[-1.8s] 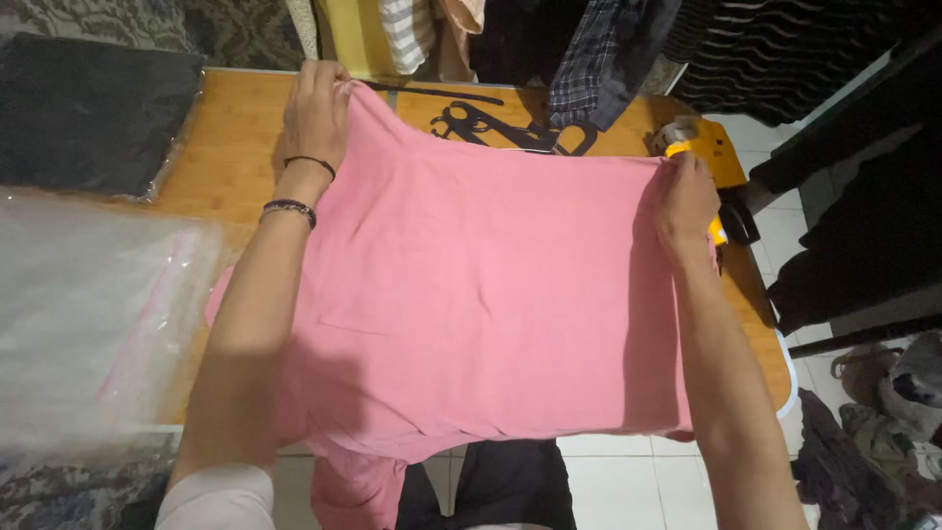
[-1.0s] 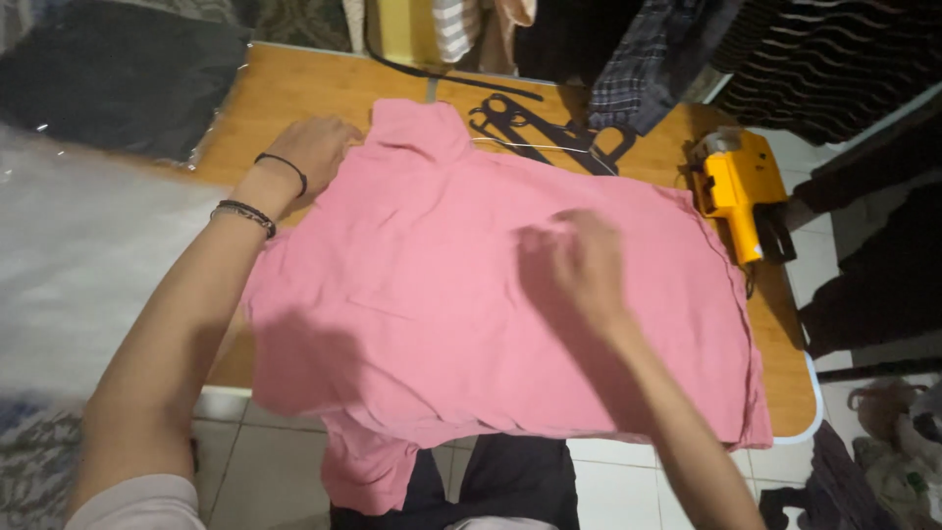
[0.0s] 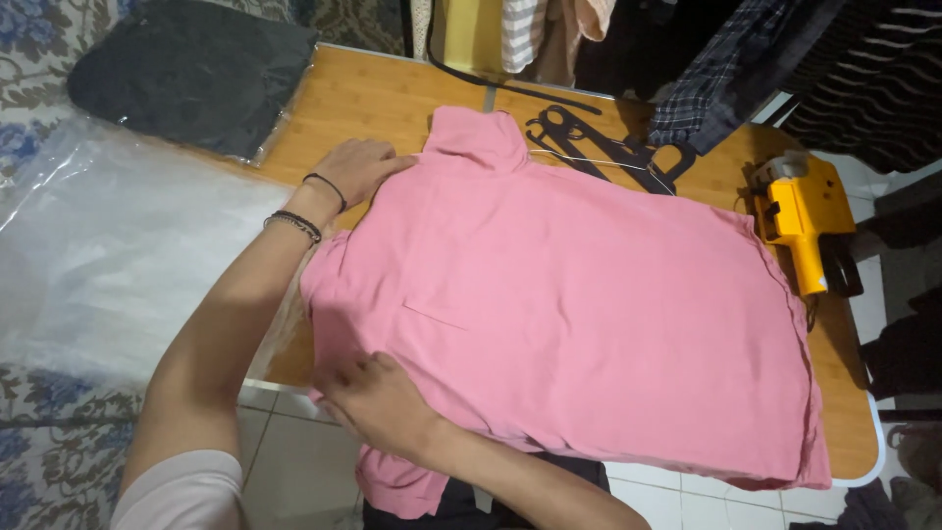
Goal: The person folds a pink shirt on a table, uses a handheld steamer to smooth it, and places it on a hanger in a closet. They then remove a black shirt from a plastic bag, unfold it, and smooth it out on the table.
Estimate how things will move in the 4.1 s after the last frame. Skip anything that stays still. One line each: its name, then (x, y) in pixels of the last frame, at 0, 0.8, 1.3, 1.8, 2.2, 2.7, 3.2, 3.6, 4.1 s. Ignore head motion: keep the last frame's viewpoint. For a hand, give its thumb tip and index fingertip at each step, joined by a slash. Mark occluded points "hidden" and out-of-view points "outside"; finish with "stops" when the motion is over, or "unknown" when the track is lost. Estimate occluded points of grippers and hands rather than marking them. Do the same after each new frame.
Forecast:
pink short-sleeved shirt: (556, 317) (561, 309) (612, 319) (654, 335) (655, 345) (646, 349) (594, 372) (582, 415) (548, 437)
left hand: (390, 169)/(414, 163) (397, 129)/(402, 122) (449, 95)/(451, 93) (552, 168)/(556, 173) (588, 285)/(597, 260) (607, 269)/(595, 255) (553, 286)/(531, 280) (469, 360)/(418, 364) (429, 370)/(376, 399)
right hand: (336, 405)/(317, 372) (373, 381)/(375, 382) (500, 398)/(527, 395) (650, 376)/(666, 336) (652, 398)/(686, 361) (665, 392)/(675, 385) (669, 438)/(658, 422) (775, 424)/(754, 400) (822, 328)/(799, 314)

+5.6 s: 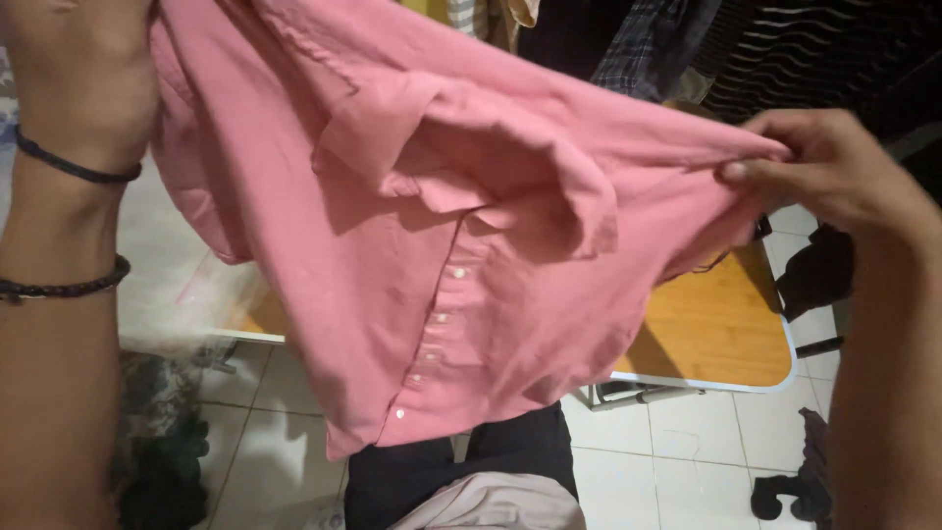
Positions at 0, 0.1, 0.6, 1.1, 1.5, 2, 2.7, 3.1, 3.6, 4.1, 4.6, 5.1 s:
pink short-sleeved shirt: (449, 258) (443, 256) (517, 225) (517, 260) (471, 334) (472, 335) (478, 334) stops
left hand: outside/(166, 19) outside/(185, 32) outside/(152, 27) unknown
right hand: (732, 172)/(723, 163) (698, 158)/(692, 153) (831, 95)/(811, 90) (798, 123)/(788, 137) (592, 219)/(599, 236) (588, 219)/(601, 215) (517, 193)/(525, 191) (499, 204)/(506, 197) (510, 210)/(511, 201) (505, 216)/(496, 204) (506, 209)/(505, 203) (686, 206)/(712, 189)

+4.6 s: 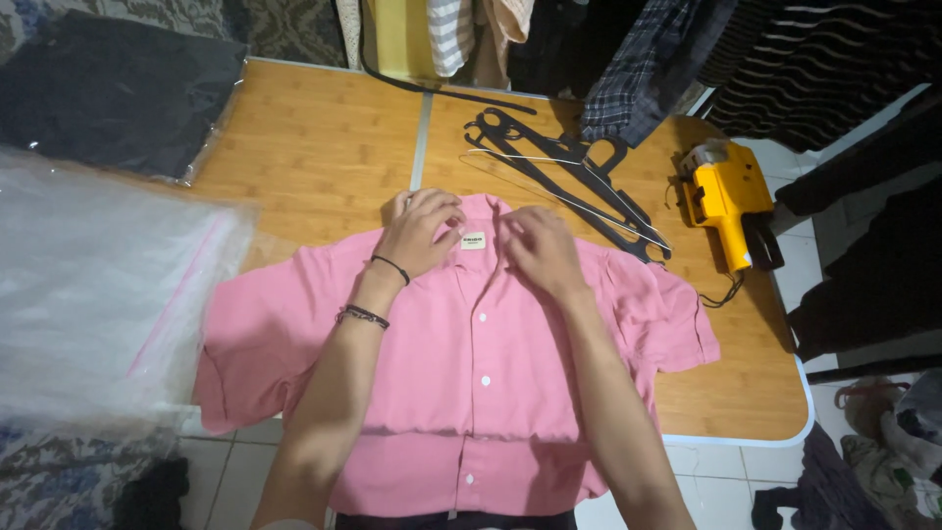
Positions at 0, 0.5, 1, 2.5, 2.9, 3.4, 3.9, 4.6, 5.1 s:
yellow price label gun: (727, 197) (730, 194) (730, 193) (500, 255) (489, 274) (492, 277) (491, 273) (487, 271) (502, 299)
left hand: (461, 236)/(459, 225) (458, 229)/(456, 219) (454, 222)/(453, 217) (444, 227)/(445, 211) (431, 219)/(441, 208) (437, 216)/(442, 211) (437, 219)/(442, 214) (435, 225)/(442, 212) (442, 222)/(444, 216)
right hand: (508, 231)/(507, 223) (711, 227)/(742, 209) (712, 240)/(750, 231) (495, 303)/(487, 304) (479, 326)/(480, 327) (488, 329)/(486, 326) (488, 323)/(488, 327) (478, 316)/(478, 326) (511, 347)/(498, 352)

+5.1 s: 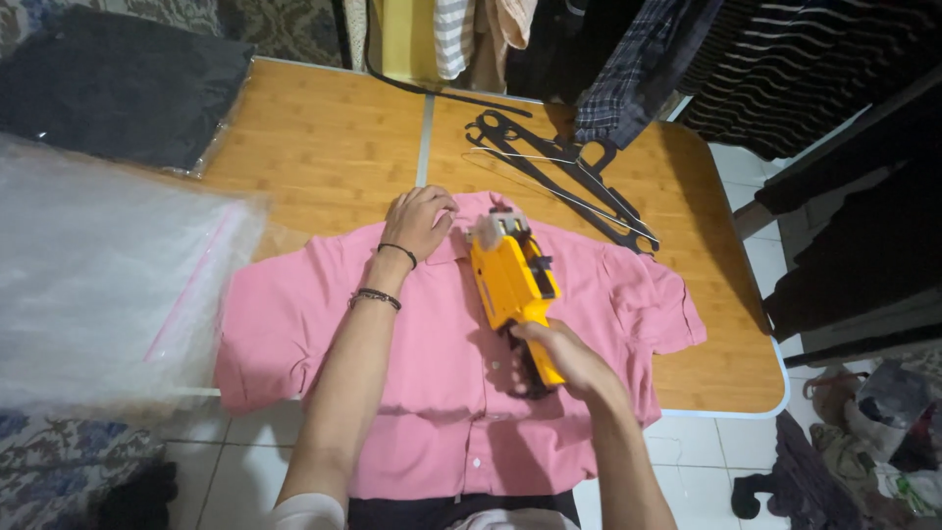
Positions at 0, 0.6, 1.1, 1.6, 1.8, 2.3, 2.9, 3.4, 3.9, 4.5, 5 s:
yellow price label gun: (514, 286) (707, 245) (721, 213) (711, 206) stops
white wire hanger: (564, 174) (564, 174) (564, 174) (564, 174) (564, 174) (564, 174) (564, 174) (564, 174) (567, 173) (533, 174) (459, 194)
left hand: (451, 216)/(453, 211) (452, 217)/(455, 214) (454, 214)/(456, 211) (452, 215)/(455, 212) (453, 215)/(456, 212) (454, 215)/(457, 211) (453, 216)/(456, 212) (451, 217)/(455, 212) (453, 216)/(456, 212) (454, 215)/(456, 209) (489, 224)/(477, 178)
right hand: (521, 330)/(508, 337) (692, 283)/(690, 277) (705, 252)/(738, 246) (696, 246)/(727, 244) (695, 244)/(730, 238) (691, 244)/(724, 235) (671, 218)/(705, 199) (584, 214)/(617, 195) (593, 212)/(601, 212) (574, 214)/(581, 213) (518, 232)/(526, 229)

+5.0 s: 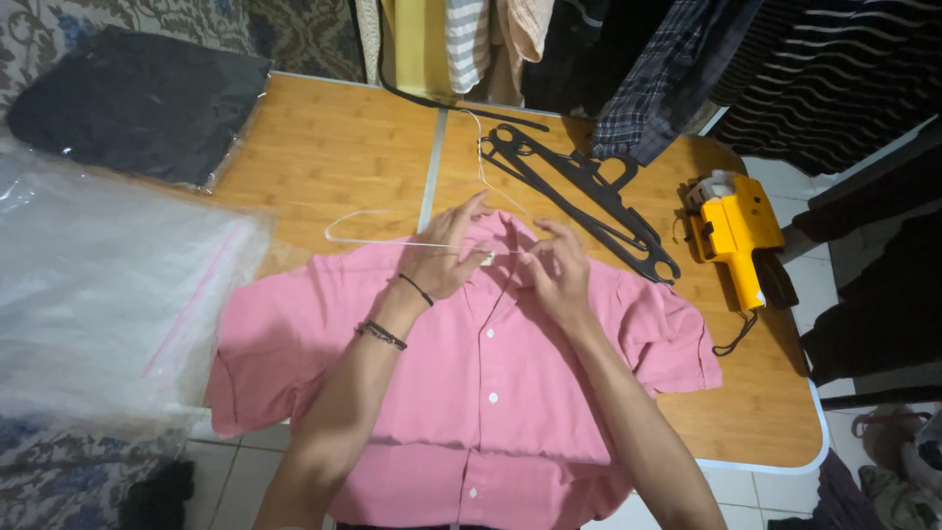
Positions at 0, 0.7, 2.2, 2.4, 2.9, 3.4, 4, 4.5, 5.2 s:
white wire hanger: (464, 215) (464, 196) (610, 193) (599, 126) (497, 157) (490, 203) (533, 232) (490, 213) (527, 249)
left hand: (492, 249)/(482, 200) (486, 229)/(502, 234) (455, 215)/(434, 199) (473, 239)/(432, 219) (448, 240)/(434, 228) (418, 224)/(418, 215) (420, 230)/(427, 221) (409, 225)/(420, 207) (399, 222)/(409, 209)
right hand: (524, 256)/(532, 253) (525, 250)/(512, 246) (656, 192)/(644, 212) (645, 136)/(627, 159) (540, 141)/(525, 161) (501, 177)/(499, 195) (540, 200)/(537, 210) (519, 189)/(506, 196) (543, 222)/(540, 234)

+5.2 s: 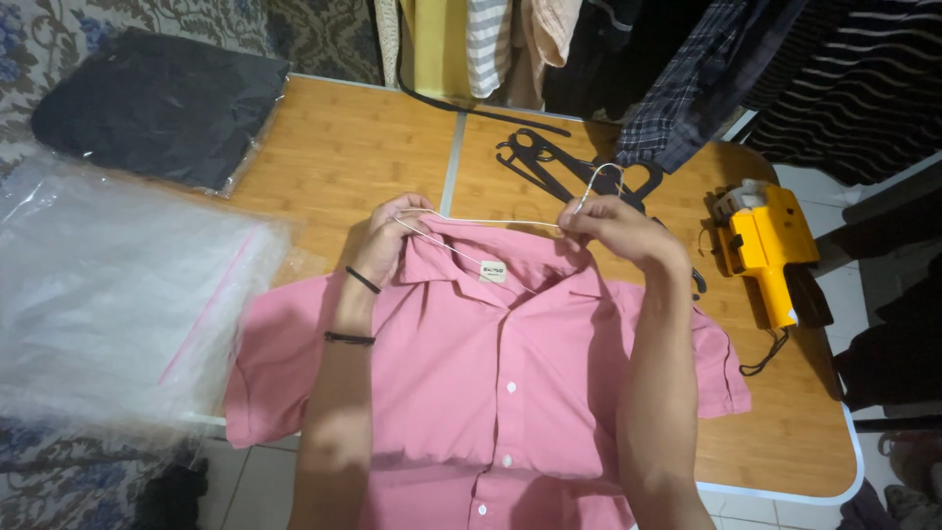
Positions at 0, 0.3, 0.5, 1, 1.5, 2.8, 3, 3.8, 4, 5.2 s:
white wire hanger: (548, 250) (564, 256) (563, 257) (559, 253) (561, 253) (480, 236) (486, 235) (497, 234) (497, 234) (506, 235)
left hand: (418, 220)/(428, 207) (418, 226)/(427, 209) (417, 235)/(425, 216) (398, 220)/(428, 219) (406, 227)/(430, 225) (456, 226)/(463, 215) (442, 224)/(448, 203) (447, 225)/(436, 234) (445, 223)/(436, 226) (456, 227)/(451, 230)
right hand: (564, 223)/(561, 235) (585, 227)/(580, 239) (588, 230)/(583, 238) (581, 225)/(575, 230) (580, 224)/(577, 230) (473, 219)/(471, 206) (476, 212)/(473, 186) (522, 210)/(517, 182) (567, 236)/(563, 221) (575, 251)/(581, 247)

